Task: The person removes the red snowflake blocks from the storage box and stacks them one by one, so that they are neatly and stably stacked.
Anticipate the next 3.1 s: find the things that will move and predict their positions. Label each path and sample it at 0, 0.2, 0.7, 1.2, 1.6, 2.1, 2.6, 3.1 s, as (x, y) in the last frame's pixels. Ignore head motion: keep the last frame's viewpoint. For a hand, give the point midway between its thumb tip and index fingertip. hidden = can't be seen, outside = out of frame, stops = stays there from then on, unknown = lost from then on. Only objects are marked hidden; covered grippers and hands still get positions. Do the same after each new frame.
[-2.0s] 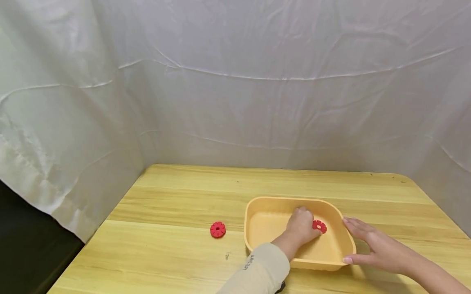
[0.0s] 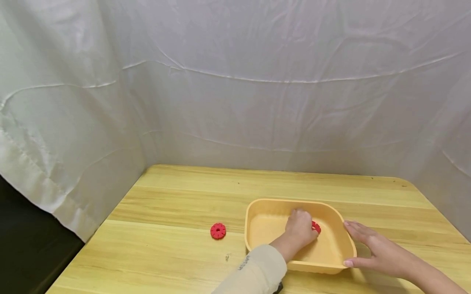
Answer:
red snowflake block: (315, 227) (313, 227) (310, 223) (307, 221) (302, 219) (298, 218) (287, 218) (277, 216)
left hand: (313, 231) (311, 230) (307, 227) (306, 223) (301, 220) (296, 219) (286, 219) (276, 217)

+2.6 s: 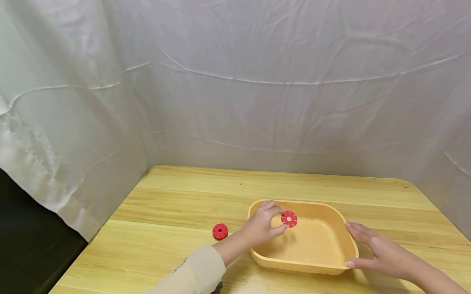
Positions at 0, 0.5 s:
red snowflake block: (289, 219) (279, 217)
left hand: (288, 219) (277, 218)

